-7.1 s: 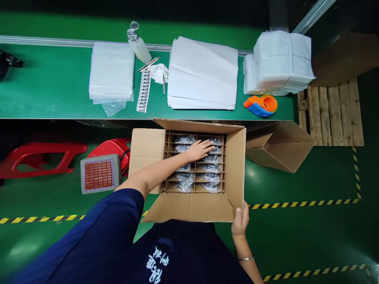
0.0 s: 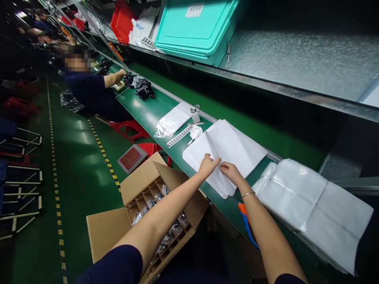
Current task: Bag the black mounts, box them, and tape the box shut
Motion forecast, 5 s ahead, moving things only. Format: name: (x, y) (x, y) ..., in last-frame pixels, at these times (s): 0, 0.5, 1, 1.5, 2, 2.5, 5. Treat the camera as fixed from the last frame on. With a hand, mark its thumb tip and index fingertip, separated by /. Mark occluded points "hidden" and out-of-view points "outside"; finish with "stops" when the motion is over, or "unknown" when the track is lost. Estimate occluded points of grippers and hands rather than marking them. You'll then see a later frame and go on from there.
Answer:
white paper sheet: (225, 154) (219, 157) (180, 172) (145, 209) (97, 232) (116, 213) hidden
left hand: (220, 158)/(212, 155) (213, 149)/(211, 149) (148, 171)/(152, 160) (126, 217)/(127, 214) unknown
right hand: (220, 168)/(220, 169) (227, 174)/(225, 170) (224, 162)/(215, 158) (175, 196)/(169, 186) (116, 220)/(111, 216) (150, 209)/(147, 206) unknown

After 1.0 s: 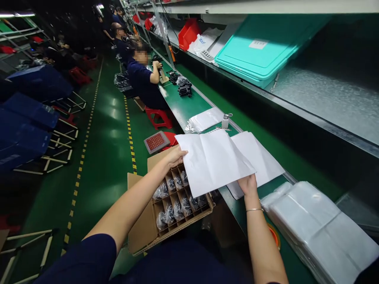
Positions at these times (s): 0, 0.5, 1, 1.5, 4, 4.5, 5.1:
cardboard box with dividers: (173, 201) (173, 201) (173, 201) (173, 201) (173, 201) (173, 201) (148, 213)
white paper sheet: (214, 162) (180, 181) (162, 180) (162, 176) hidden (179, 196) (116, 205)
left hand: (191, 153)/(192, 146) (157, 184)/(157, 183) unknown
right hand: (249, 166)/(240, 161) (204, 180)/(199, 171) (170, 178)/(164, 175) (187, 181)/(183, 179) unknown

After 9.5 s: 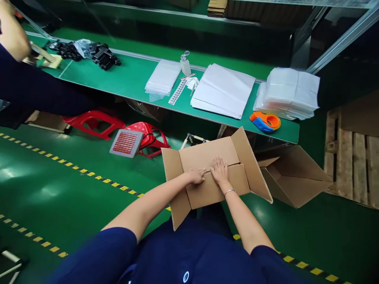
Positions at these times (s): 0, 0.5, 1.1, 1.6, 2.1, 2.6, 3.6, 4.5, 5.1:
cardboard box with dividers: (213, 174) (222, 170) (213, 170) (217, 163) (212, 171) (209, 178) (222, 173) (213, 158) (216, 180)
left hand: (206, 177)/(209, 170) (193, 166)/(189, 155) (206, 166)/(203, 156) (206, 163)/(205, 154) (189, 186)/(194, 189) (172, 188)/(174, 180) (209, 181)/(211, 168) (213, 183)/(209, 169) (209, 185)/(212, 177)
right hand: (212, 168)/(213, 158) (210, 164)/(209, 157) (212, 169)/(222, 160) (213, 169)/(223, 157) (205, 169)/(205, 163) (210, 199)/(216, 202) (265, 163)/(266, 154) (212, 180)/(210, 174) (197, 158)/(197, 151)

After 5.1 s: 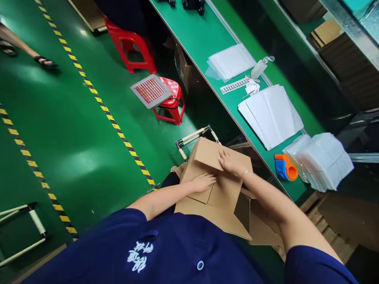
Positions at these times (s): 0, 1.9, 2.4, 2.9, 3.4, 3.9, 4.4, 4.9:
cardboard box with dividers: (213, 185) (215, 172) (214, 172) (213, 169) (213, 168) (214, 171) (217, 169) (218, 171)
orange and blue tape dispenser: (285, 167) (285, 167) (285, 167) (285, 167) (285, 167) (287, 165) (264, 174) (228, 158)
left hand: (208, 187)/(214, 182) (188, 179)/(180, 175) (204, 165)/(199, 156) (205, 164)/(201, 155) (205, 161)/(203, 151) (203, 158)/(198, 148) (203, 158)/(199, 147) (200, 167)/(198, 154)
right hand: (216, 158)/(218, 151) (207, 170)/(206, 159) (226, 146)/(227, 141) (212, 170)/(210, 160) (213, 172)/(212, 163) (284, 168)/(293, 165) (278, 171)/(271, 163) (228, 166)/(231, 150)

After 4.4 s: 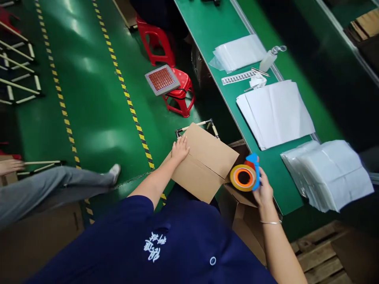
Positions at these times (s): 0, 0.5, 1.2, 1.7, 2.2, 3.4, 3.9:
cardboard box with dividers: (201, 162) (197, 161) (191, 164) (198, 162) (203, 160) (189, 157) (201, 159)
orange and blue tape dispenser: (246, 175) (210, 150) (219, 144) (219, 146) (201, 155) (188, 153) (190, 152)
left hand: (189, 147)/(187, 137) (181, 154)/(181, 141) (162, 175)/(171, 169) (168, 166)/(175, 157) (189, 145)/(191, 137) (164, 131)/(163, 133) (183, 143)/(183, 144)
right hand: (260, 174)/(258, 165) (208, 158)/(215, 144) (214, 153)/(225, 137) (214, 155)/(224, 140) (201, 166)/(205, 148) (189, 160)/(188, 148) (191, 159)/(189, 149)

